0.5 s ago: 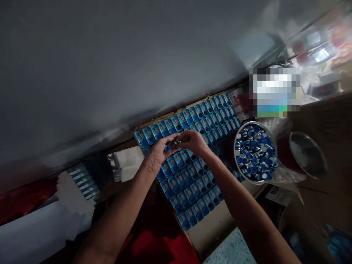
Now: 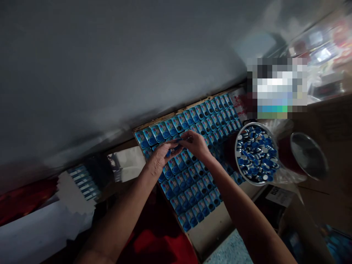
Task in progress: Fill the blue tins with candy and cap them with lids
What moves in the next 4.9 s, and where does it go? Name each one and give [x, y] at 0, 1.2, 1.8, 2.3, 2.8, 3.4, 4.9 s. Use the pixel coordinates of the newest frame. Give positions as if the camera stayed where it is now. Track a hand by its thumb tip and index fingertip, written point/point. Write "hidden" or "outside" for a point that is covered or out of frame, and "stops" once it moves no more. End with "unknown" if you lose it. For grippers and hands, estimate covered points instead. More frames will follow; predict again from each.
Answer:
handful of small round blue lids: [172, 149] [178, 150] [176, 143] [180, 150] [176, 146] [178, 153] [191, 156]
small round blue lid: hidden [187, 146] [203, 132] hidden hidden hidden hidden
small round blue lid: hidden hidden hidden [187, 151] [196, 136] hidden hidden
left hand: [179, 145]/[177, 141] [182, 145]/[184, 140] [179, 132]/[184, 128] [182, 137]/[189, 136] [178, 131]/[187, 131] [176, 137]/[187, 137] [190, 156]/[187, 155]
right hand: [182, 142]/[181, 139] [186, 145]/[181, 144] [204, 131]/[207, 127] [189, 149]/[187, 147] [198, 136]/[200, 132] [181, 154]/[177, 152] [192, 155]/[190, 151]

